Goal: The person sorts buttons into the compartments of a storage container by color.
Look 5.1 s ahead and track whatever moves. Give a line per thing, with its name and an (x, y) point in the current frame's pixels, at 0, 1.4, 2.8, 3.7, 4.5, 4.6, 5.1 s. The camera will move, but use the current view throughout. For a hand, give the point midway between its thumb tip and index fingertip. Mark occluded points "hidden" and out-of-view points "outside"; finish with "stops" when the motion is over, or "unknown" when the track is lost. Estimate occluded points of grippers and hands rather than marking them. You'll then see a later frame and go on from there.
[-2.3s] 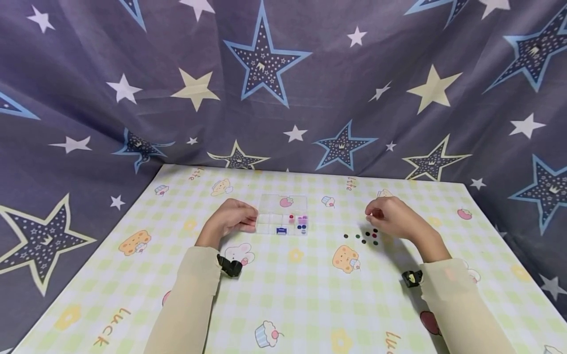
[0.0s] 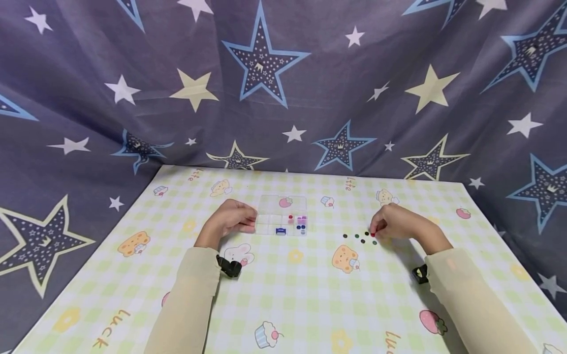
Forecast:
pinkish red button: (373, 235) (373, 235) (356, 220) (324, 211) (297, 208) (294, 208) (284, 219)
right hand: (365, 234) (367, 235) (353, 221) (321, 212) (295, 209) (292, 209) (290, 209)

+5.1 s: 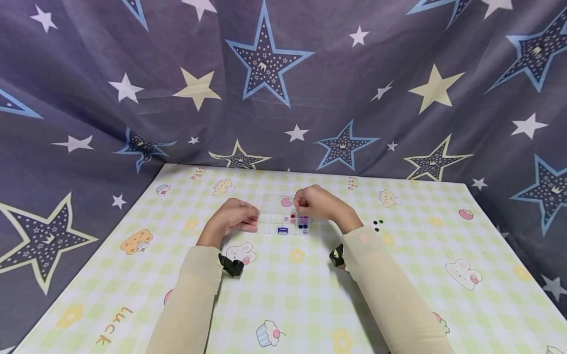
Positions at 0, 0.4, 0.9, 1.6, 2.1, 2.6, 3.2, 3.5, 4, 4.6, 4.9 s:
right hand: (292, 209) (297, 209) (316, 208) (342, 206) (356, 205) (370, 204) (378, 208) (378, 214) (380, 214) (375, 217) (375, 217)

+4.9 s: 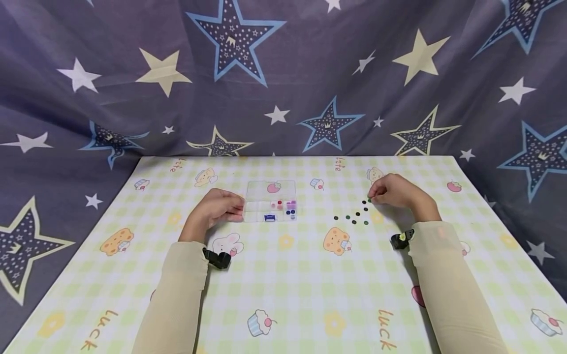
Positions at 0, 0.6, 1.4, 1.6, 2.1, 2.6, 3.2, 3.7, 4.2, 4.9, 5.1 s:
green button: (369, 201) (369, 200) (370, 200) (370, 201) (369, 199) (362, 192) (339, 196) (314, 200) (292, 204) (278, 214) (278, 214)
right hand: (363, 199) (363, 200) (363, 201) (363, 201) (364, 198) (357, 192) (333, 196) (311, 199) (287, 204) (273, 208) (278, 207)

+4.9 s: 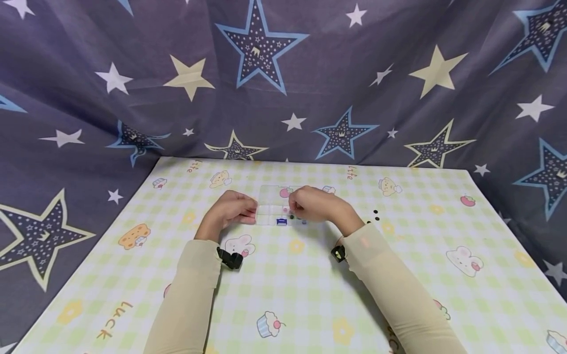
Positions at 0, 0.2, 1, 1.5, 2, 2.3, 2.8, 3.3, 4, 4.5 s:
green button: (377, 231) (377, 231) (377, 231) (377, 231) (377, 231) (377, 231) (377, 231) (377, 231) (369, 223) (358, 215)
right hand: (286, 212) (291, 211) (335, 210) (356, 215) (371, 230) (370, 231) (370, 231) (371, 231) (365, 221) (354, 216)

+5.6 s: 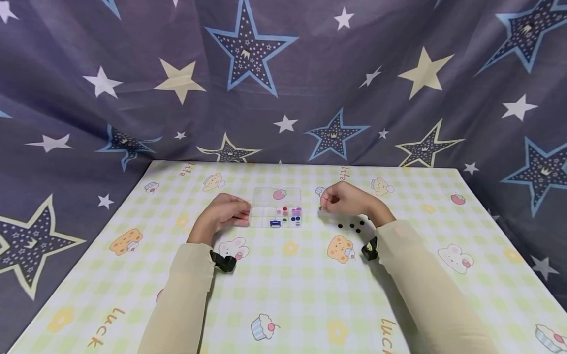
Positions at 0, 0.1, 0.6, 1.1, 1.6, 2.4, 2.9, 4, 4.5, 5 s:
green button: (322, 208) (318, 207) (299, 207) (285, 214) (285, 221) stops
green button: (352, 226) (352, 226) (352, 226) (352, 226) (352, 226) (352, 226) (352, 226) (351, 225) (350, 224) (340, 215)
right hand: (317, 208) (315, 207) (297, 207) (284, 213) (289, 211) (318, 210) (333, 214) (344, 225) (344, 225) (337, 216)

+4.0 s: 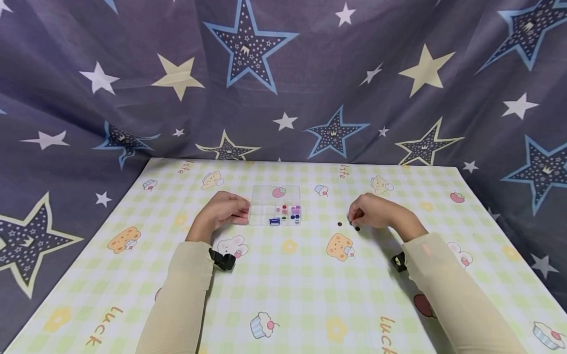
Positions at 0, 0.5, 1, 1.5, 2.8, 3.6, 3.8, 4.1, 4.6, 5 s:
green button: (351, 223) (350, 223) (340, 214) (326, 209) (293, 207) (284, 214) stops
right hand: (344, 224) (344, 223) (337, 215) (323, 209) (289, 207) (279, 212) (281, 212) (288, 210) (307, 205) (324, 201)

